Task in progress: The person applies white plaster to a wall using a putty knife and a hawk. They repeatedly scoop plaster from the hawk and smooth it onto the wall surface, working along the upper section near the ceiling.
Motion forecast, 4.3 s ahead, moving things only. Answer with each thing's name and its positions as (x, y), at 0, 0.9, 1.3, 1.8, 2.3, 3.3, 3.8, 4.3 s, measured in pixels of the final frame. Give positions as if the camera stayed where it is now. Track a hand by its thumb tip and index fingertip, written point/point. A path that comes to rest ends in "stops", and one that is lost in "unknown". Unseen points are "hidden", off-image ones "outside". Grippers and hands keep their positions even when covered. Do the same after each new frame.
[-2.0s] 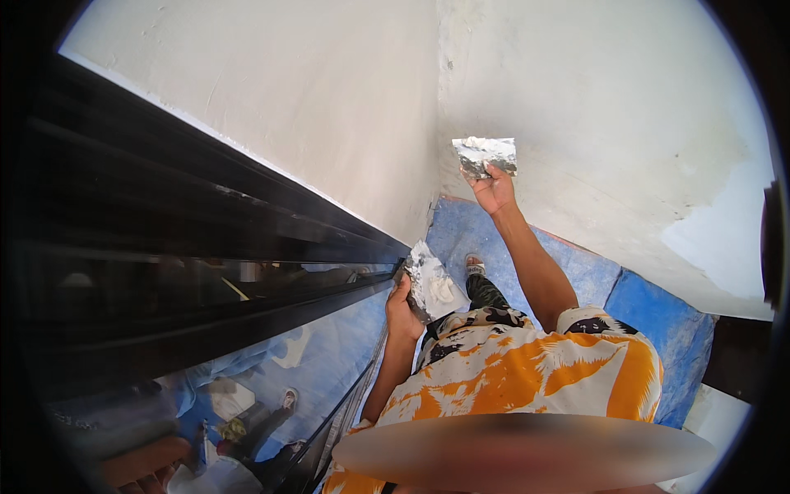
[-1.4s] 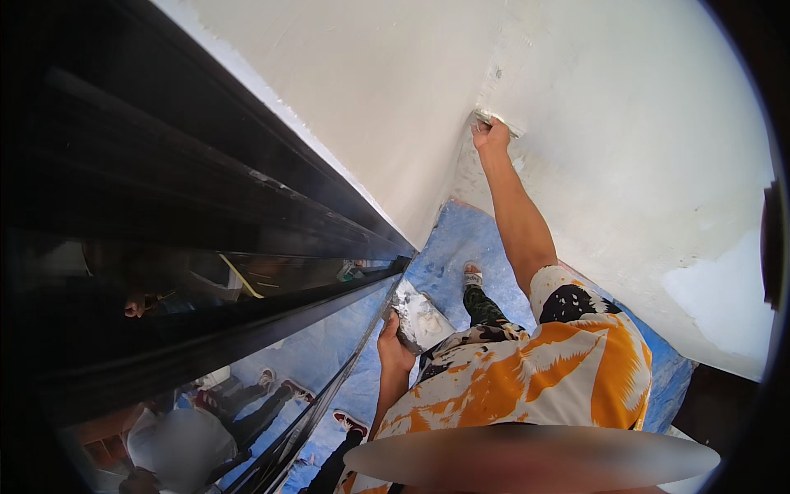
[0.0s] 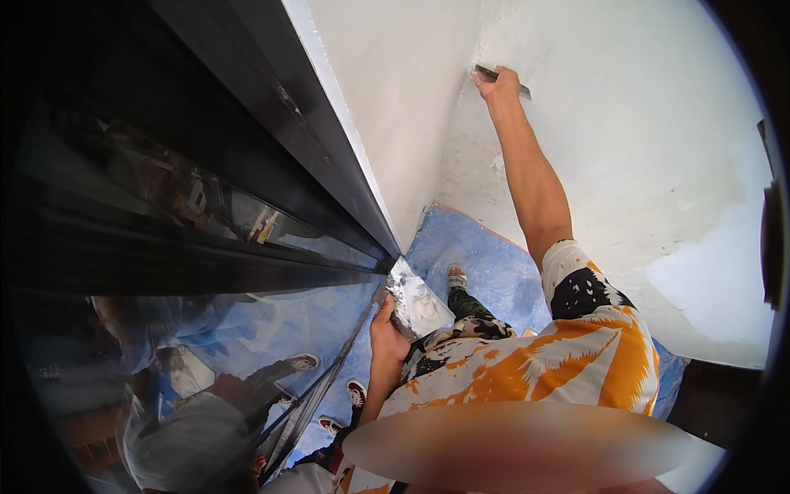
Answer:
metal plastering blade: (413, 303) (413, 289) (434, 323) (367, 405) (332, 439) stops
metal plastering blade: (501, 80) (467, 262) (449, 260) (335, 377) (305, 423) (307, 412) stops
left hand: (389, 296)/(401, 285) (390, 292)/(396, 277) (408, 333)/(417, 312) (350, 422)/(352, 402) (319, 450)/(320, 435) (319, 437)/(321, 423) stops
right hand: (498, 68)/(493, 68) (480, 264)/(460, 256) (463, 254)/(443, 258) (370, 381)/(359, 378) unknown

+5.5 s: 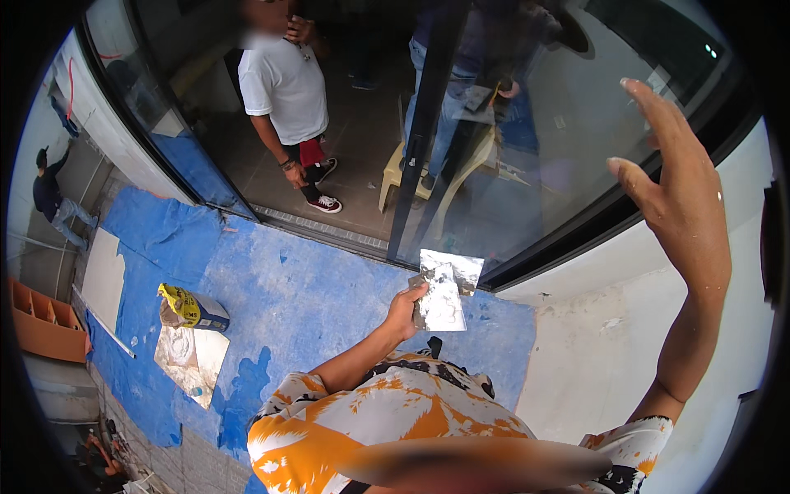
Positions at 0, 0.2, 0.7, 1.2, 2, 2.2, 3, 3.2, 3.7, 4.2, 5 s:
metal plastering blade: (438, 300) (456, 309) (506, 315) (499, 307) (477, 340) (503, 352) (428, 316) (451, 326) (479, 304) (501, 344) (382, 337)
metal plastering blade: (456, 270) (480, 280) (538, 276) (524, 276) (507, 304) (533, 324) (462, 282) (494, 301) (511, 381) (537, 401) (611, 364)
left hand: (427, 283)/(438, 284) (448, 293)/(460, 294) (498, 294)/(511, 295) (489, 293)/(500, 291) (471, 321)/(482, 324) (498, 329)/(508, 334) (422, 293)/(433, 299) (451, 301)/(462, 309) (471, 286)/(484, 286) (486, 353)/(504, 351) (382, 321)/(390, 317)
right hand: (620, 159)/(628, 100) (708, 233)/(712, 214) (598, 295)/(606, 282) (693, 364)/(721, 324) (519, 324)/(505, 314) (533, 344)/(521, 333) (473, 294)/(455, 287) (501, 317)/(496, 306) (509, 395)/(516, 379) (540, 422)/(551, 406) (614, 359)/(616, 356)

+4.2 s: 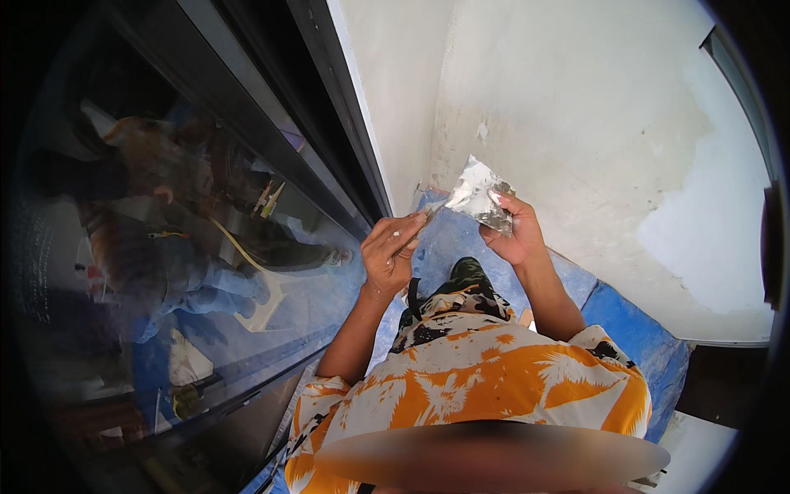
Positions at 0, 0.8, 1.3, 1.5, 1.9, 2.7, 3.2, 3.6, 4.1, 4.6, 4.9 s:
metal plastering blade: (413, 225) (408, 344) (419, 305) (419, 300) (413, 310) (423, 297) (443, 150) (423, 218) (399, 340) (424, 308) (437, 300)
metal plastering blade: (480, 196) (483, 127) (531, 38) outside (491, 134) (522, 9) (534, 92) (511, 255) (503, 266) (475, 156) (489, 122)
left hand: (420, 240)/(420, 222) (391, 340)/(390, 333) (402, 304)/(403, 300) (402, 301)/(403, 296) (394, 310)/(396, 300) (405, 293)/(413, 282) (421, 143)/(438, 136) (391, 226)/(398, 204) (393, 342)/(393, 327) (407, 307)/(411, 299) (416, 304)/(421, 295)
right hand: (501, 194)/(487, 182) (479, 124)/(477, 121) (531, 25)/(526, 27) outside (486, 134)/(482, 130) outside/(511, 3) (524, 104)/(517, 78) (523, 258)/(509, 240) (510, 282)/(503, 257) (470, 159)/(468, 155) (488, 120)/(485, 116)

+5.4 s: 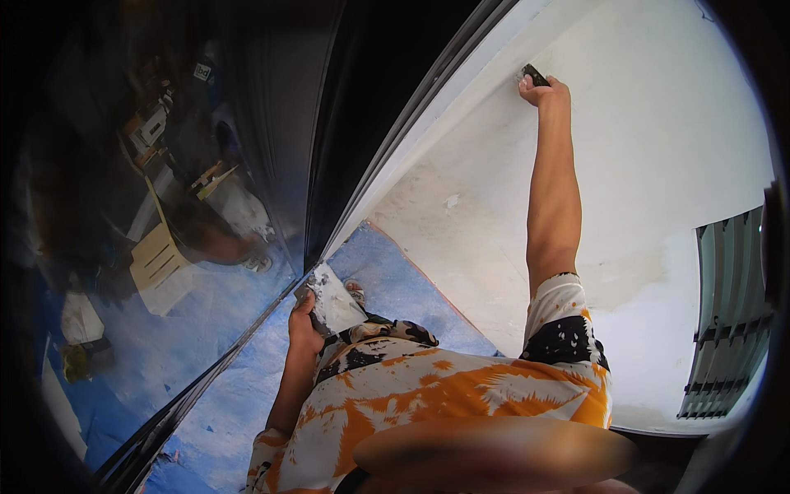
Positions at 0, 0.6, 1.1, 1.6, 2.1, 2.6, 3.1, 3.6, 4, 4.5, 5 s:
metal plastering blade: (330, 300) (353, 260) (359, 231) (376, 222) (434, 164) (437, 180) (424, 178) (418, 158) (397, 186) (355, 239) (354, 244)
metal plastering blade: (537, 78) (478, 152) (446, 138) (535, 58) (472, 182) (471, 193) (460, 192) (463, 168) (501, 124) (522, 58) (493, 100)
left hand: (311, 291)/(318, 286) (337, 250)/(345, 247) (346, 221)/(352, 218) (362, 210)/(370, 207) (425, 147)/(436, 148) (437, 164)/(444, 162) (417, 168)/(422, 164) (410, 144)/(414, 141) (386, 176)/(390, 171) (346, 231)/(346, 228) (345, 235)/(342, 233)
right hand: (546, 80)/(539, 82) (480, 153)/(478, 146) (451, 134)/(448, 133) (537, 52)/(530, 54) (482, 198)/(476, 174) (471, 209)/(454, 200) (467, 206)/(459, 185) (480, 175)/(461, 169) (502, 133)/(500, 122) (515, 60)/(516, 49) (489, 101)/(490, 87)

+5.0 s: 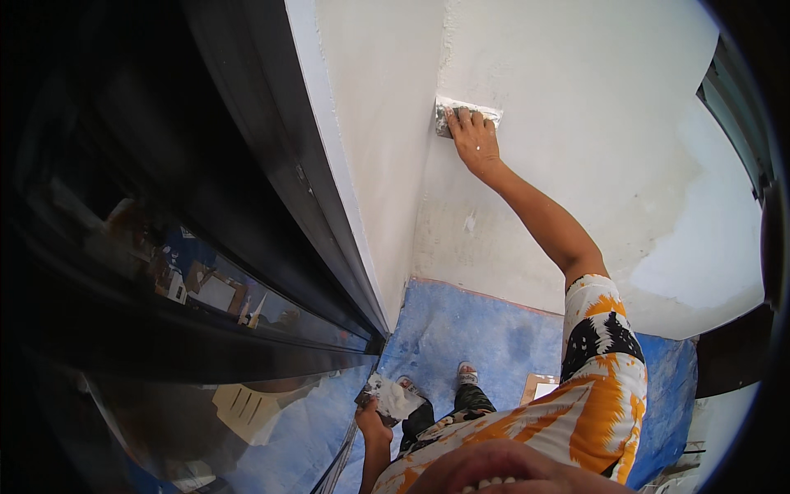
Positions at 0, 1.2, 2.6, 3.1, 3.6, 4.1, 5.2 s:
metal plastering blade: (389, 399) (388, 393) (398, 391) (398, 387) (399, 396) (413, 345) (329, 291)
metal plastering blade: (468, 119) (494, 14) (451, 39) outside (506, 102) (487, 177) hidden
left hand: (374, 396)/(371, 390) (375, 391)/(372, 384) (383, 389)/(383, 383) (382, 387)/(381, 381) (381, 393)/(381, 386) (392, 340)/(400, 329) (292, 293)/(299, 271)
right hand: (463, 122)/(451, 102) (489, 34)/(470, 8) (469, 58)/(449, 52) outside (503, 116)/(490, 91) (491, 199)/(485, 182) unknown

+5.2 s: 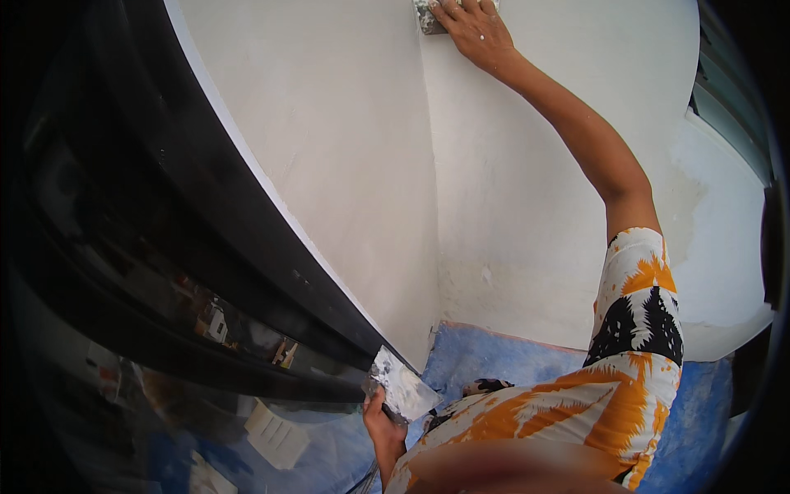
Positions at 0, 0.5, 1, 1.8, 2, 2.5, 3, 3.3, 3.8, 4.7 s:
metal plastering blade: (400, 385) (400, 389) (409, 377) (397, 398) (408, 400) (420, 387) (423, 386) (412, 392) (413, 393) (408, 383)
metal plastering blade: (451, 12) (482, 146) (481, 253) (474, 280) (474, 241) (489, 171) (512, 107) (489, 258) (477, 218) (499, 101)
left hand: (380, 389)/(380, 374) (380, 392)/(379, 379) (390, 372)/(395, 358) (367, 392)/(379, 374) (381, 399)/(390, 384) (393, 385)/(404, 367) (397, 383)/(407, 366) (390, 390)/(401, 375) (390, 392)/(400, 376) (387, 379)/(399, 361)
right hand: (458, 20)/(439, 5) (483, 162)/(471, 141) (486, 264)/(477, 249) (480, 276)/(477, 276) (476, 239)/(475, 241) (500, 166)/(493, 173) (526, 117)/(513, 117) (493, 251)/(486, 252) (482, 214)/(476, 218) (508, 112)/(496, 103)

